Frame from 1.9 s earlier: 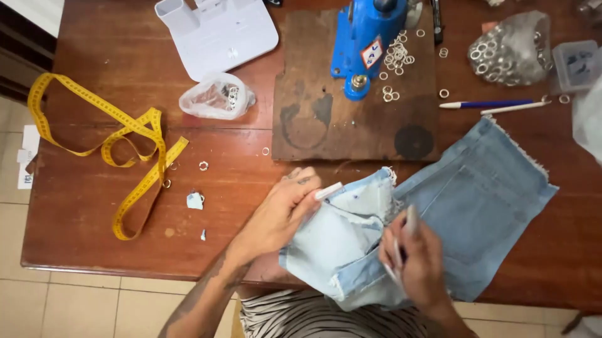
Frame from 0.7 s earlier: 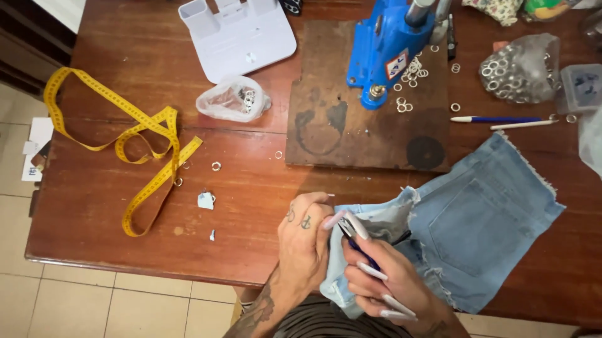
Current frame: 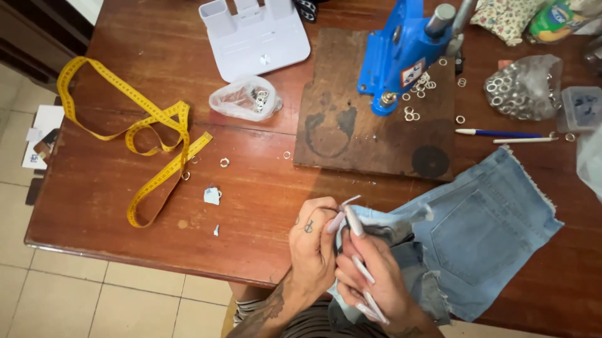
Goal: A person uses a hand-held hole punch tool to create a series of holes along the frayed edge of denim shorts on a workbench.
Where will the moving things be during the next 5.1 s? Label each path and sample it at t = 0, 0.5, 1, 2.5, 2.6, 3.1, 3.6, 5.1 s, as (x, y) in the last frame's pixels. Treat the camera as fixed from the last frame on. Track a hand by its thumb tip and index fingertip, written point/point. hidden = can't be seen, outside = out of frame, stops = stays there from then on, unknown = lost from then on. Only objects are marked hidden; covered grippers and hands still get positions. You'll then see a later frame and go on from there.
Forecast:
blue-handled thread snips: (352, 246) (401, 221) (397, 251) (392, 255) (392, 252) (392, 254) (393, 255) (372, 259)
left hand: (331, 216)/(340, 224) (297, 185)/(282, 157) (357, 213)/(349, 229) (377, 241)/(380, 253) (378, 240)/(374, 254) (378, 242)/(376, 256) (387, 248)/(367, 260) (352, 215)/(342, 239)
right hand: (354, 227)/(354, 261) (409, 219)/(402, 249) (394, 263)/(389, 259) (391, 274)/(422, 271) (391, 272)/(422, 268) (429, 288)/(406, 269) (394, 270)/(429, 279) (377, 253)/(383, 289)

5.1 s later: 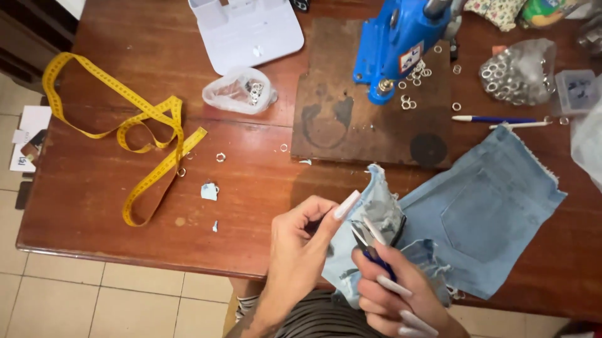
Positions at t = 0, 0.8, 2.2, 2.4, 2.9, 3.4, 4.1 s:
light blue denim shorts: (451, 218) (452, 220) (457, 226) (458, 225) (452, 227) (448, 227) (438, 233)
blue-handled thread snips: (370, 250) (367, 252) (372, 243) (372, 244) (400, 235) (397, 239) (479, 213)
left hand: (348, 206)/(340, 230) (347, 218)/(346, 232) (356, 212)/(354, 232) (358, 212)/(353, 235) (373, 210)/(372, 233) (374, 214)/(356, 241) (370, 218)/(361, 228)
right hand: (375, 243)/(381, 279) (367, 245)/(377, 279) (374, 236)/(391, 275) (374, 240)/(386, 281) (401, 230)/(432, 265) (398, 236)/(431, 269) (516, 213)/(483, 202)

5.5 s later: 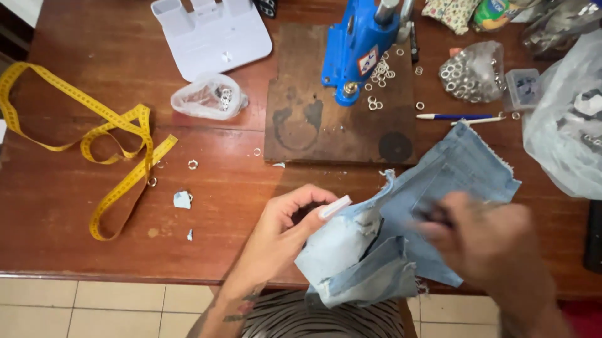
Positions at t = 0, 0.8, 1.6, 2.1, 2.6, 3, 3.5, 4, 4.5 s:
light blue denim shorts: (406, 216) (431, 206) (434, 210) (431, 213) (434, 214) (435, 215) (436, 213) (437, 214) (442, 214)
blue-handled thread snips: (433, 214) (375, 247) (379, 244) (372, 256) (381, 246) (383, 246) (392, 249) (373, 252) (368, 246)
left hand: (335, 206)/(344, 211) (345, 226)/(361, 219) (346, 225)/(358, 228) (346, 221)/(353, 231) (349, 228)/(357, 230) (348, 227)/(356, 232) (359, 235)/(355, 244) (348, 223)/(352, 229) (350, 228)/(353, 233)
right hand: (420, 230)/(444, 217) (373, 260)/(408, 252) (381, 262)/(415, 260) (373, 271)/(392, 257) (383, 266)/(414, 257) (380, 266)/(415, 263) (388, 264)/(410, 245) (371, 269)/(398, 255) (367, 263)/(394, 254)

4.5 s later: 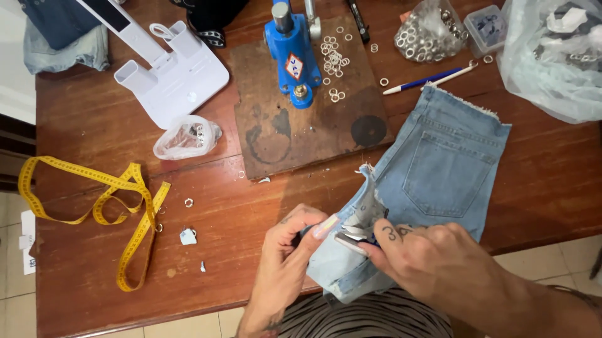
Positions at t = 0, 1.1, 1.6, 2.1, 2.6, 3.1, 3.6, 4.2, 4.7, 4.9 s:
blue-handled thread snips: (360, 237) (364, 240) (381, 240) (368, 234) (374, 234) (371, 234) (375, 237) stops
left hand: (326, 226)/(334, 230) (332, 230)/(339, 237) (327, 222)/(339, 226) (336, 224)/(348, 226) (336, 226)/(348, 232) (335, 220)/(347, 228) (338, 224)/(351, 226) (340, 223)/(352, 226) (347, 230)/(353, 235) (344, 232)/(351, 240)
right hand: (363, 253)/(387, 237) (364, 253)/(393, 247) (379, 252)/(412, 248) (370, 245)/(394, 233) (378, 250)/(401, 236) (371, 245)/(399, 241) (377, 249)/(403, 240) (377, 251)/(402, 232) (376, 255)/(408, 243) (378, 258)/(409, 251)

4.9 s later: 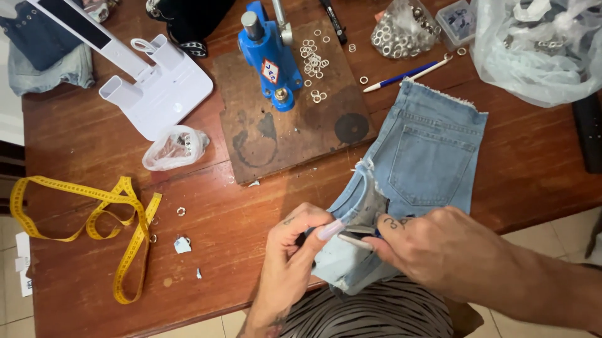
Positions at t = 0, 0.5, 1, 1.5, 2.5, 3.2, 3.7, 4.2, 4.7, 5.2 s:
light blue denim shorts: (403, 183) (397, 187) (405, 188) (371, 198) (362, 209) (373, 210) (371, 203) (364, 202) (347, 186) (353, 193)
blue-handled thread snips: (365, 232) (421, 193) (375, 165) (371, 145) (346, 172) (338, 184) (353, 159) (357, 153) (403, 181) (330, 161)
left hand: (330, 226)/(339, 233) (330, 219)/(331, 232) (331, 214)/(335, 219) (307, 225)/(316, 219) (294, 217)/(294, 224) (304, 215)/(292, 230) (287, 209)/(298, 207) (289, 194)/(304, 189) (279, 209)/(301, 201) (291, 224)/(311, 218)
right hand: (369, 250)/(398, 241) (401, 212)/(421, 184) (359, 154)/(364, 181) (357, 134)/(359, 176) (343, 204)/(324, 187) (332, 206)/(342, 192) (348, 183)/(337, 171) (338, 171)/(341, 161) (396, 199)/(401, 168) (317, 182)/(334, 168)

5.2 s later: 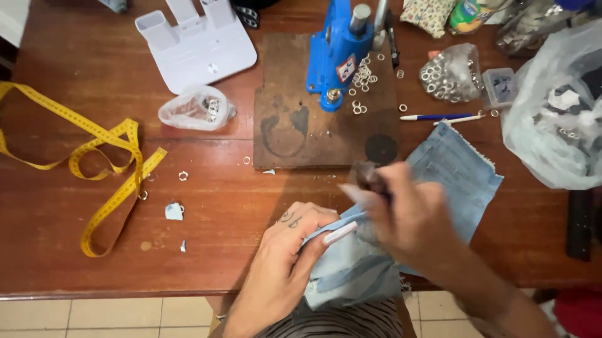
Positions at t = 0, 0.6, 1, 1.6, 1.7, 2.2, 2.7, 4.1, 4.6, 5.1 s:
light blue denim shorts: (400, 221) (393, 238) (393, 237) (406, 225) (404, 219) (401, 218) (399, 223) (398, 222) (394, 225) (387, 233)
blue-handled thread snips: (373, 180) (332, 163) (381, 156) (372, 275) (371, 288) (364, 284) (359, 271) (332, 246) (333, 246) (355, 253)
left hand: (329, 232)/(344, 230) (327, 238)/(326, 239) (322, 247)/(332, 243) (313, 246)/(323, 256) (312, 252)/(318, 261) (309, 254)/(327, 249) (294, 242)/(326, 227) (303, 226)/(318, 240) (302, 226)/(318, 238) (310, 221)/(329, 235)
right hand: (355, 197)/(373, 188) (324, 147)/(313, 147) (383, 133)/(383, 119) (375, 270)/(370, 310) (373, 281)/(361, 310) (364, 278)/(355, 312) (357, 262)/(345, 279) (331, 236)/(336, 273) (334, 239)/(341, 276) (349, 243)/(364, 276)

